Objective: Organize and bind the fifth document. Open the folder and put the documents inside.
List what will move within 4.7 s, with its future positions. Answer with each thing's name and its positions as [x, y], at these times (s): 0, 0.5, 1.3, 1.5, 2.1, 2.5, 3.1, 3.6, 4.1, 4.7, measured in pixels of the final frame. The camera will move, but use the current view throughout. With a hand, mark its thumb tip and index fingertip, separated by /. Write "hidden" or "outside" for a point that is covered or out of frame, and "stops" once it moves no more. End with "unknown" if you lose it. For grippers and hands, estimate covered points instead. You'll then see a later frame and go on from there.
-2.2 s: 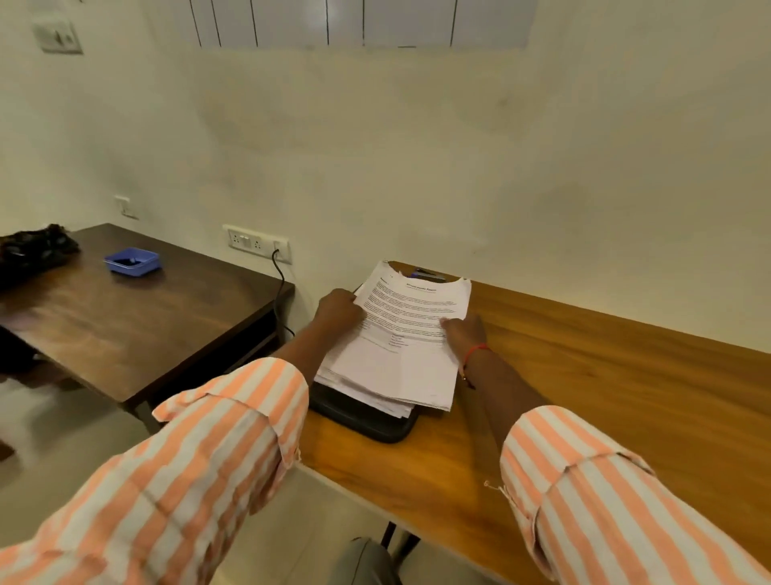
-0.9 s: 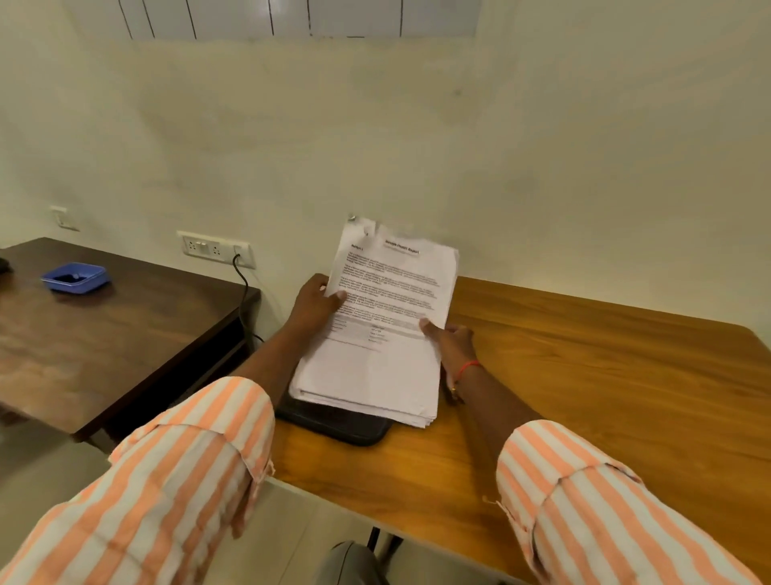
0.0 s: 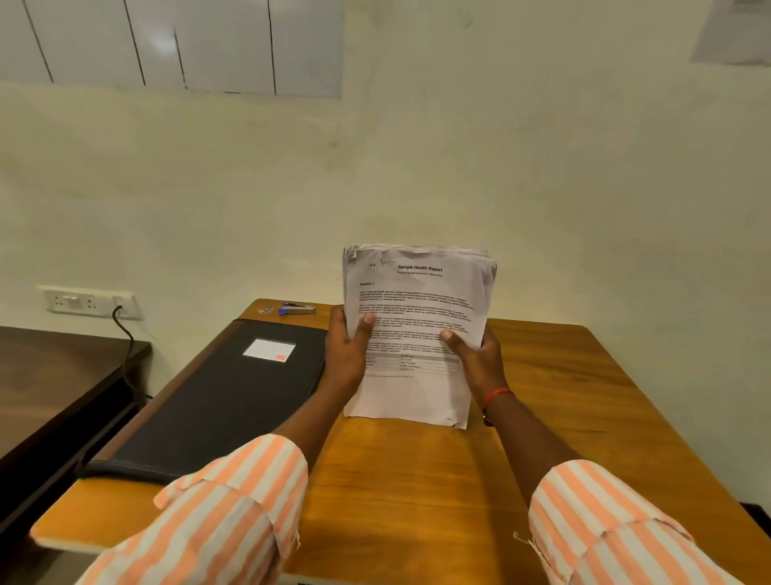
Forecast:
stack of printed papers: [414, 335] [428, 338] [546, 413] [540, 410] [541, 411] [562, 405] stops
black zippered folder: [217, 396] [217, 396] [217, 396] [217, 396] [217, 396] [217, 396] [244, 390] [320, 383] [343, 387] [321, 429]
left hand: [369, 312]/[360, 309] [392, 324]/[382, 320] [501, 398]/[502, 406] [506, 401]/[493, 390] [503, 391]/[485, 383] [387, 384]/[374, 369] [213, 411]/[204, 390] [302, 406]/[290, 384] [332, 389]/[305, 376] [326, 383]/[311, 382]
right hand: [443, 331]/[454, 319] [453, 338]/[466, 327] [599, 408]/[608, 402] [589, 410]/[599, 400] [579, 402]/[597, 381] [421, 379]/[426, 360] [237, 421]/[257, 391] [324, 412]/[337, 386] [320, 435]/[345, 406] [419, 372]/[424, 384]

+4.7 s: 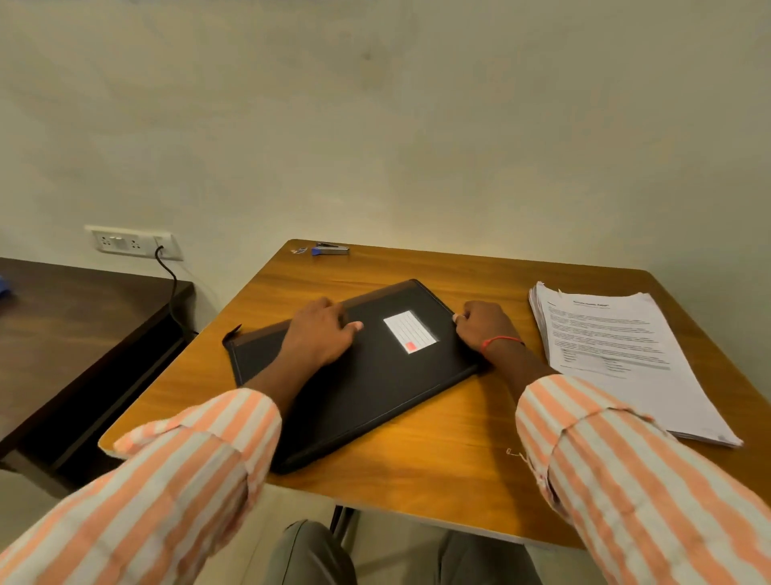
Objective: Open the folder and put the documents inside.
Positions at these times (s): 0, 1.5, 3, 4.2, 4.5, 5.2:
black zippered folder: [355, 368] [374, 388] [363, 378] [382, 384] [388, 378] [378, 363]
left hand: [361, 322]/[345, 320] [426, 282]/[424, 288] [426, 283]/[418, 284] [464, 291]/[452, 297] [461, 287]/[453, 292] [465, 305]/[439, 292]
right hand: [457, 314]/[463, 326] [434, 292]/[433, 293] [464, 311]/[460, 313] [471, 302]/[466, 305] [473, 307]/[469, 309] [472, 315]/[464, 317]

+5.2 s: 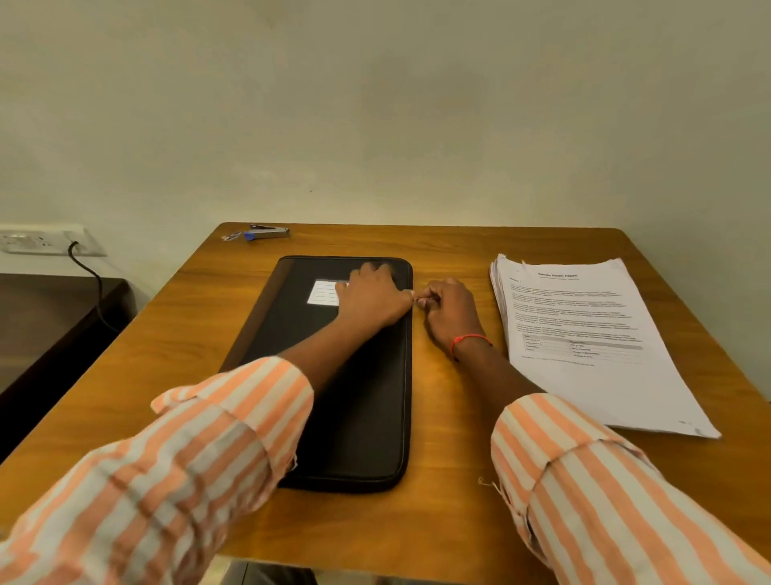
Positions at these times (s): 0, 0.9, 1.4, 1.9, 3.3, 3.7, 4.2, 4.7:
black zippered folder: [328, 362] [310, 356] [313, 355] [323, 359] [326, 342] stops
left hand: [416, 291]/[388, 277] [419, 332]/[403, 342] [417, 335]/[410, 328] [430, 476]/[429, 412] [390, 406]/[387, 383] [378, 415]/[379, 379] [360, 409]/[363, 392] [320, 425]/[322, 392]
right hand: [426, 301]/[417, 304] [432, 325]/[419, 328] [436, 345]/[426, 350] [443, 342]/[433, 344] [420, 410]/[413, 405] [391, 427]/[388, 419] [335, 440]/[324, 454] [317, 439]/[317, 440]

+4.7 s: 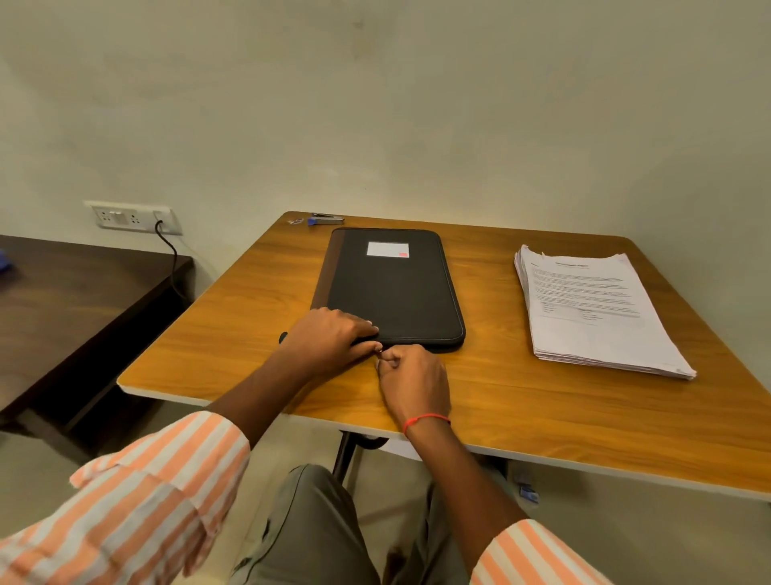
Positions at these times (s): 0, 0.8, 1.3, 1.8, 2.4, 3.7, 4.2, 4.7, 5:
black zippered folder: [388, 285] [385, 285] [384, 287] [383, 279] [338, 283] [354, 316] [348, 311] stops
left hand: [383, 341]/[381, 324] [377, 333]/[369, 326] [369, 349]/[363, 311] [346, 310]/[349, 297] [258, 290]/[252, 298] [322, 317]/[314, 298] [419, 340]/[407, 325] [440, 321]/[432, 314] [442, 283]/[434, 280]
right hand: [379, 353]/[377, 356] [324, 357]/[324, 363] [436, 333]/[434, 333] [438, 333]/[439, 329] [418, 366]/[436, 381] [352, 367]/[388, 343] [456, 331]/[467, 335] [457, 313]/[460, 319] [459, 286]/[446, 293]

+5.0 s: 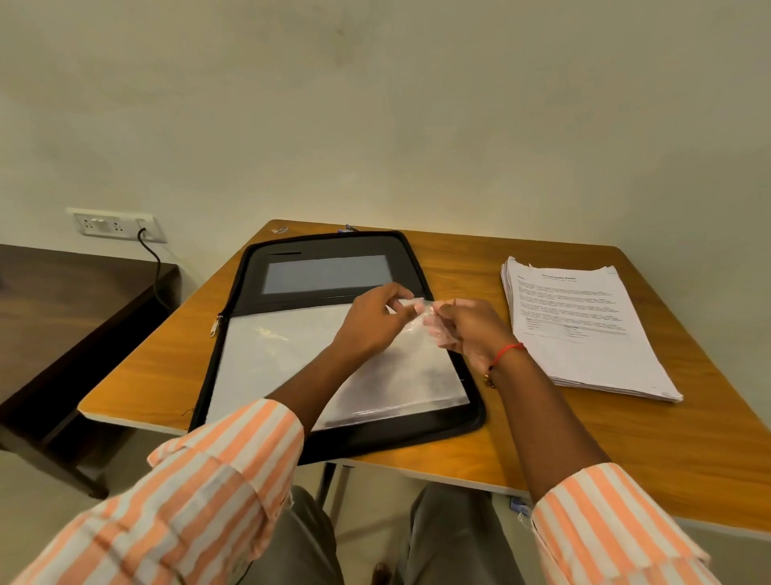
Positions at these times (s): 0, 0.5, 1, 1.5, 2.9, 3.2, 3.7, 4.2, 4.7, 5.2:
stapled health report document: hidden hidden hidden hidden [581, 333] [582, 340] [536, 323] [505, 295] [442, 236] [430, 252]
left hand: [421, 301]/[414, 297] [442, 323]/[435, 325] [433, 344]/[447, 346] [426, 345]/[452, 342] [428, 346]/[444, 350] [428, 346]/[443, 350] [518, 294]/[498, 285] [474, 266]/[462, 253] [397, 235]/[382, 217] [388, 277]/[370, 259]
right hand: [438, 304]/[425, 312] [449, 330]/[436, 331] [538, 280]/[527, 273] [523, 256]/[511, 260] [534, 259]/[528, 257] [534, 276]/[527, 271] [524, 237]/[516, 235] [527, 229]/[531, 220] [476, 237]/[480, 217] [455, 275]/[464, 259]

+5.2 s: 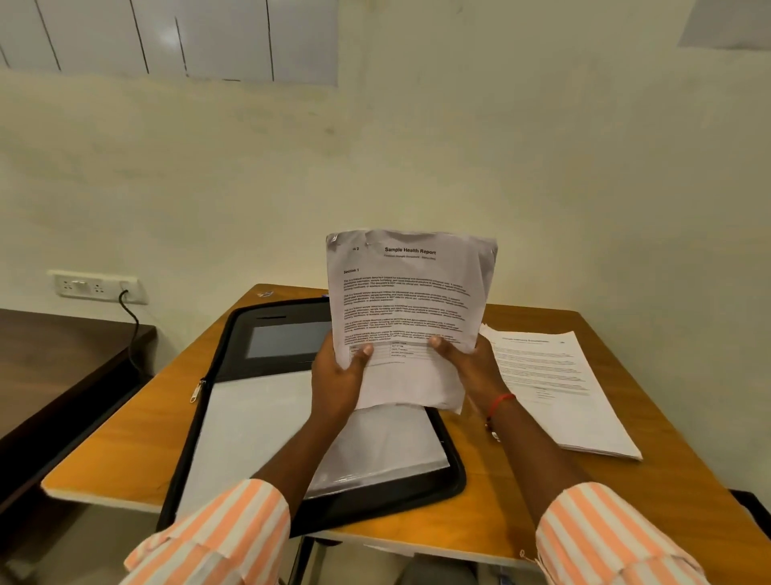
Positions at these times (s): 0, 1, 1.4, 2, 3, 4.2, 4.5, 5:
stapled health report document: [407, 320] [451, 383] [530, 365] [529, 366] [525, 357] [502, 398] [506, 392] [506, 391]
left hand: [369, 343]/[353, 326] [378, 350]/[375, 327] [409, 411]/[409, 392] [407, 393]/[406, 389] [408, 379]/[414, 389] [389, 387]/[406, 389] [393, 367]/[401, 368] [392, 346]/[396, 355]
right hand: [430, 341]/[438, 326] [500, 371]/[494, 359] [577, 400]/[574, 377] [571, 397]/[570, 380] [572, 388]/[571, 366] [557, 406]/[546, 390] [562, 397]/[553, 384] [553, 395]/[547, 381]

